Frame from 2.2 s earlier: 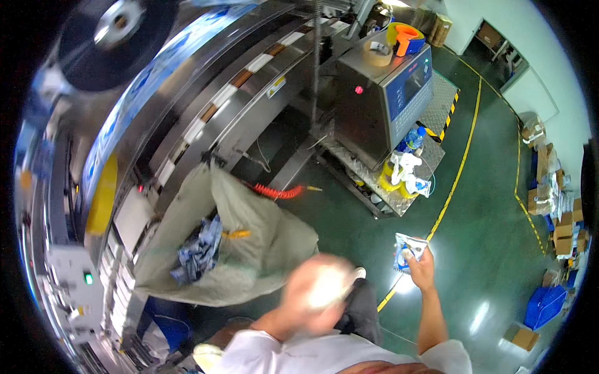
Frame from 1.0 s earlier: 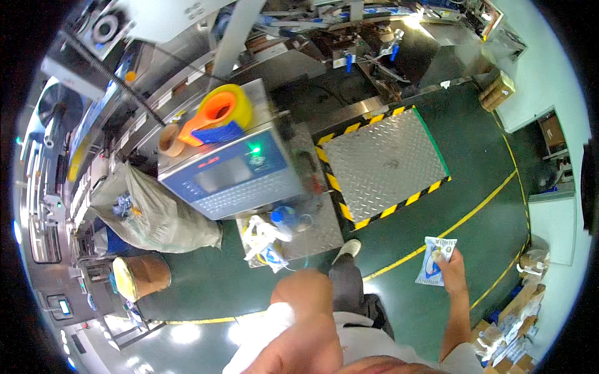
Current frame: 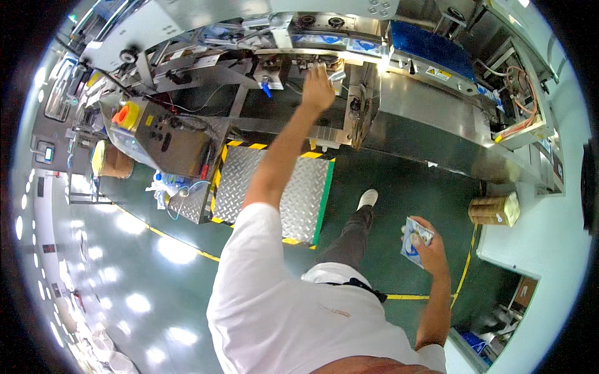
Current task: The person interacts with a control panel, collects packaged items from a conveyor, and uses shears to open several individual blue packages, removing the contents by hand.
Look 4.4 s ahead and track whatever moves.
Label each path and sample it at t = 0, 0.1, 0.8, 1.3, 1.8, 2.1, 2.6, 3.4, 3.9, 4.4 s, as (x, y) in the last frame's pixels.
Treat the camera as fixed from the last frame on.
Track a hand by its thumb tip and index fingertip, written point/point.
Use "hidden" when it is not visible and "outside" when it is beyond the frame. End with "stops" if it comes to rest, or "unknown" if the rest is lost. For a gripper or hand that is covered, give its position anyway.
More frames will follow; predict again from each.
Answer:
blue and white wipe packet: (415, 242) (439, 239) (494, 192) (506, 192) (561, 168) (532, 52) (493, 17) (475, 1) (492, 8) (555, 177)
left hand: (340, 81)/(331, 66) (336, 60)/(328, 47) (357, 59)/(354, 46) (479, 125)/(479, 109) (479, 118)/(471, 100) (480, 127)/(477, 110) (484, 116)/(478, 104) (489, 137)/(487, 119) (490, 152)/(489, 138) (557, 202)/(549, 169)
right hand: (415, 240)/(416, 222) (433, 236)/(432, 217) (494, 190)/(487, 175) (505, 187)/(501, 184) (560, 159)/(557, 145) (528, 36)/(519, 17) outside outside outside (562, 161)/(557, 153)

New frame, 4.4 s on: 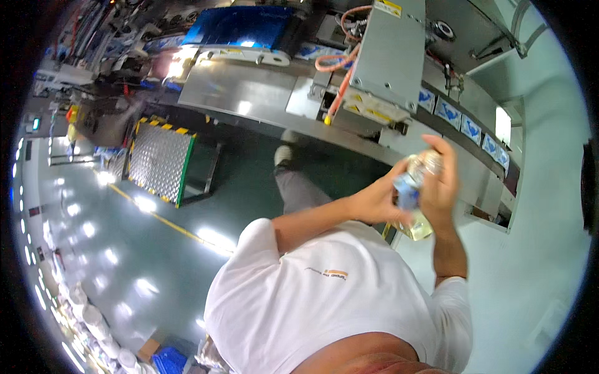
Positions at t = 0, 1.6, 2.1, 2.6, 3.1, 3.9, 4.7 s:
blue and white wipe packet: (413, 182) (382, 218) (382, 206) (383, 218) (371, 224) (225, 208) (199, 59)
long strip of uncut blue packets: (463, 124) (457, 118) (411, 83) (468, 130) (456, 124) (440, 119) (476, 143)
left hand: (407, 232)/(418, 165) (391, 223)/(388, 211) (393, 212)/(389, 202) (391, 225)/(388, 212) (379, 231)/(376, 218) (230, 207)/(222, 188) (215, 59)/(212, 42)
right hand: (438, 154)/(429, 136) (438, 108)/(436, 96) (417, 98)/(420, 79) (440, 112)/(435, 98) (414, 110)/(418, 92) (451, 127)/(457, 117) (442, 127)/(445, 113)

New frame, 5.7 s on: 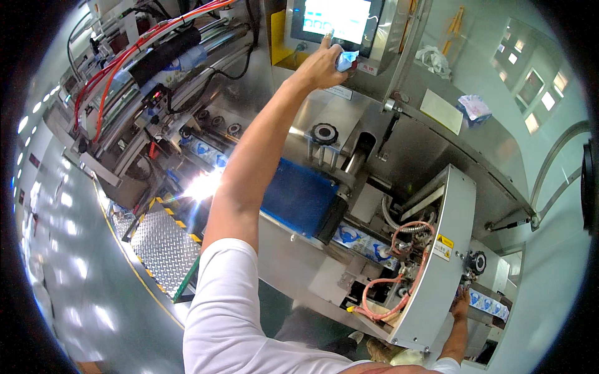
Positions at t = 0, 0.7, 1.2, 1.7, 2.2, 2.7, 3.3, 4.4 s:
blue and white wipe packet: (346, 61) (260, 125) outside outside outside outside hidden hidden
long strip of uncut blue packets: (487, 304) (474, 296) (448, 256) (465, 249) (456, 282) outside outside outside
left hand: (345, 74)/(338, 57) (265, 145)/(265, 103) outside outside outside outside outside outside
right hand: (451, 295)/(457, 283) (468, 297)/(471, 285) (476, 280)/(477, 273) (501, 278)/(505, 269) (493, 309)/(499, 302) outside (428, 304)/(441, 286) (432, 303)/(439, 289)

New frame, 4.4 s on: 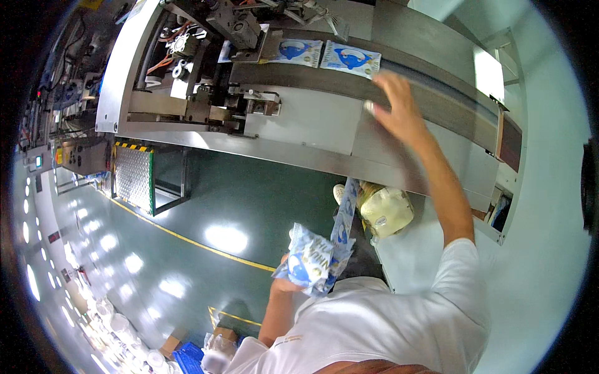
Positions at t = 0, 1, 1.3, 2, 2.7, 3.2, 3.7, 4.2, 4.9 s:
long strip of uncut blue packets: (316, 257) (136, 294) (109, 285) (68, 234) (53, 206) (41, 199) (45, 186) (55, 180) (55, 181)
pair of blue and white wipe packets: (324, 55) (124, 282) (98, 274) (67, 224) (56, 183) (59, 160) (52, 164) (54, 172) (53, 174)
left hand: (307, 281)/(306, 251) (144, 306)/(137, 288) (114, 294)/(112, 282) (68, 241)/(69, 231) (47, 204)/(47, 203) (30, 208)/(30, 207) (32, 197)/(32, 195) (52, 184)/(53, 183) (49, 182)/(51, 179)
right hand: (369, 110)/(374, 85) (123, 280)/(126, 273) (99, 274)/(101, 273) (69, 227)/(70, 225) (55, 186)/(56, 183) (59, 160)/(60, 157) (53, 163)/(53, 161) (54, 172)/(54, 170) (51, 175)/(52, 174)

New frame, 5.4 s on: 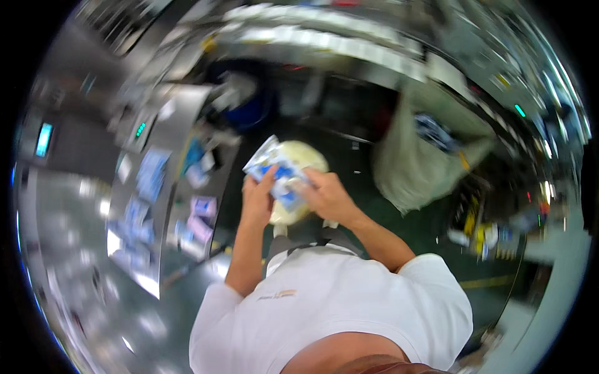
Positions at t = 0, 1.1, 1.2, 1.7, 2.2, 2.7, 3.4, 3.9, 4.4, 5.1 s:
blue and white wipe packet: (278, 174) (411, 147) (410, 147) (374, 125) (300, 118) (283, 114) (306, 79) (297, 86) (287, 85) (294, 80)
red-handled scissors: outside outside outside outside outside (353, 2) (350, 102) (341, 104) (377, 9) (357, 2)
left hand: (272, 170)/(272, 163) (389, 118)/(391, 118) (401, 128)/(402, 121) (386, 120)/(382, 122) (309, 105)/(310, 108) (288, 110)/(295, 112) (306, 81)/(314, 78) (297, 89)/(305, 88) (289, 82)/(295, 82) (297, 71)/(300, 75)
right hand: (295, 185)/(294, 184) (420, 154)/(414, 158) (416, 153)/(413, 157) (385, 131)/(386, 130) (350, 2)/outside (359, 9)/(366, 4) (346, 110)/(355, 102) (342, 108)/(347, 103) (371, 9)/(380, 8) (304, 76)/(312, 75)

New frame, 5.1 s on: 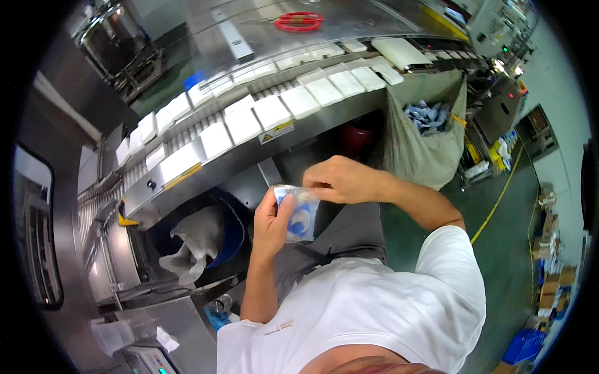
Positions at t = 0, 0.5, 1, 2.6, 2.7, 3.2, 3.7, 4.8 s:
blue and white wipe packet: (298, 214) (310, 220) (295, 202) (311, 223) (308, 218) (299, 239) (309, 230) (306, 243)
folded white wipes: hidden hidden (302, 197) (341, 134) (332, 148) (327, 179) (331, 185) (331, 202)
left hand: (290, 197)/(295, 196) (297, 185)/(304, 195) (272, 167)/(283, 172) (282, 197)/(280, 204) (286, 190)/(285, 195) (323, 199)/(313, 176) (334, 205)/(325, 174) (321, 207)/(315, 190)
right hand: (311, 199)/(315, 187) (319, 218)/(326, 212) (343, 207)/(342, 199) (368, 127)/(364, 122) (359, 133)/(353, 129) (341, 164)/(338, 160) (354, 182)/(351, 173) (336, 206)/(332, 189)

